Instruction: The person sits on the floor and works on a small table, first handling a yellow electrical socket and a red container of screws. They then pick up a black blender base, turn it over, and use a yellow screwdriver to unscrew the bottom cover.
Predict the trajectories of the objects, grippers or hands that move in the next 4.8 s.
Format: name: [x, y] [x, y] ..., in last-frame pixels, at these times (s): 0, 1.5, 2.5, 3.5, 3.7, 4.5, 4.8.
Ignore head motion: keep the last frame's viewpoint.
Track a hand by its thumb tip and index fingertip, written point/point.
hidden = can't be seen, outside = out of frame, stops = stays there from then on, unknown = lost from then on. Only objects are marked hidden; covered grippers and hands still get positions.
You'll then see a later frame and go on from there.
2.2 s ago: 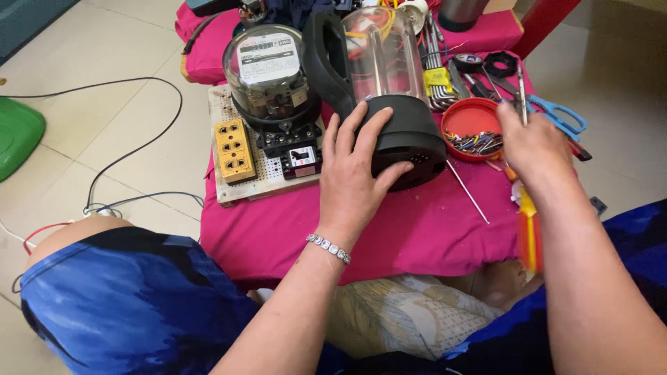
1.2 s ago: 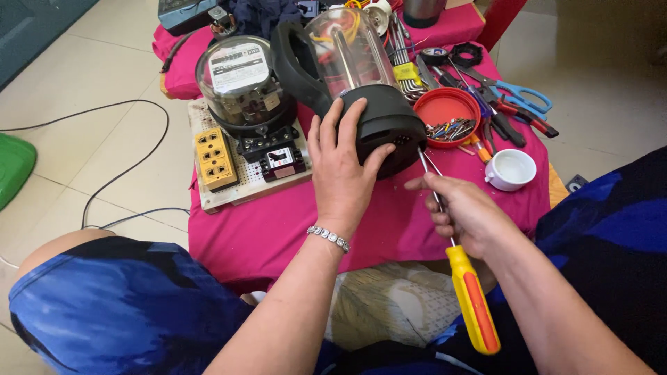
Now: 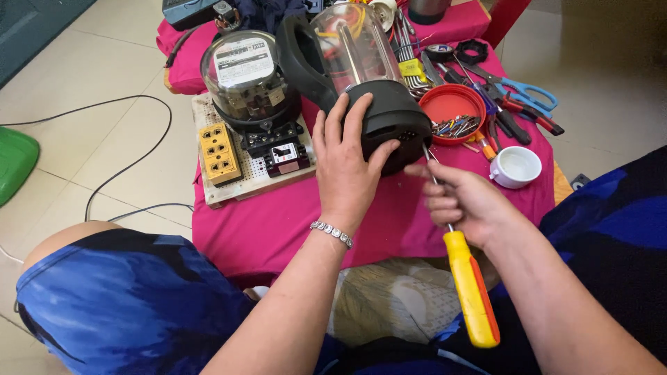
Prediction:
clear blender jar with black base and handle: [365, 87] [358, 84] [362, 86] [365, 89] [365, 89] [376, 80] [382, 66]
yellow and red screwdriver: [459, 246] [459, 243] [464, 247] [475, 258] [476, 235] [439, 189] [431, 191]
left hand: [400, 145]/[369, 97] [394, 144]/[364, 96] [393, 147]/[367, 98] [388, 135]/[330, 93] [377, 140]/[321, 96] [360, 92]/[326, 77] [338, 95]/[335, 80]
right hand: [433, 163]/[415, 169] [425, 167]/[417, 178] [435, 151]/[422, 153] [420, 184]/[426, 200] [449, 159]/[449, 172] [423, 126]/[437, 100] [420, 124]/[431, 109]

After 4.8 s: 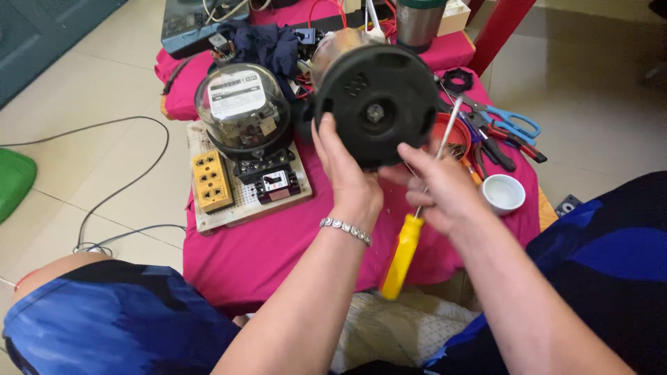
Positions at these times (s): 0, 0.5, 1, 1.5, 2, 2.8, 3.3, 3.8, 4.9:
clear blender jar with black base and handle: [367, 96] [363, 90] [369, 91] [361, 95] [359, 91] [356, 96] [360, 101] [361, 107] [362, 108]
yellow and red screwdriver: [417, 214] [437, 294] [434, 298] [448, 197] [446, 180] [471, 156] [477, 164] [471, 191] [482, 209]
left hand: [324, 123]/[323, 107] [316, 91]/[305, 102] [323, 113]/[328, 108] [320, 116]/[327, 106] [317, 110]/[325, 102] [325, 126]/[321, 124] [337, 136]/[325, 133] [338, 147]/[326, 135] [339, 156]/[325, 139]
right hand: [404, 149]/[416, 134] [413, 205]/[407, 230] [434, 325]/[417, 285] [452, 209]/[437, 186] [440, 188]/[420, 158] [488, 132]/[450, 151] [497, 150]/[457, 163] [476, 174]/[448, 196] [498, 202]/[463, 210]

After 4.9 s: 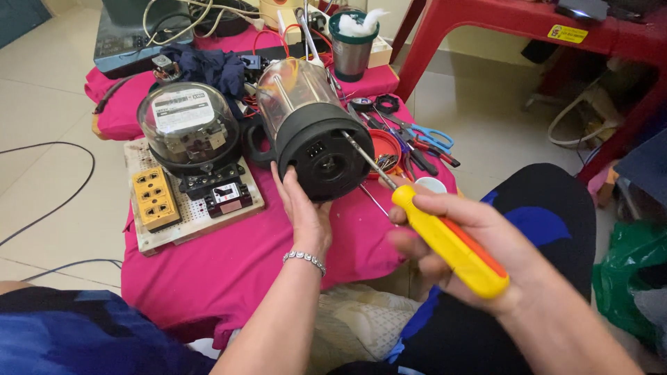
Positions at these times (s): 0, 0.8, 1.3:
clear blender jar with black base and handle: [310, 129] [314, 130] [329, 134]
yellow and red screwdriver: [417, 208] [423, 217] [428, 249]
left hand: [291, 173]/[276, 158] [301, 176]/[283, 164] [360, 192]/[309, 150]
right hand: [428, 201]/[402, 211] [435, 203]/[405, 219] [430, 251]/[409, 239]

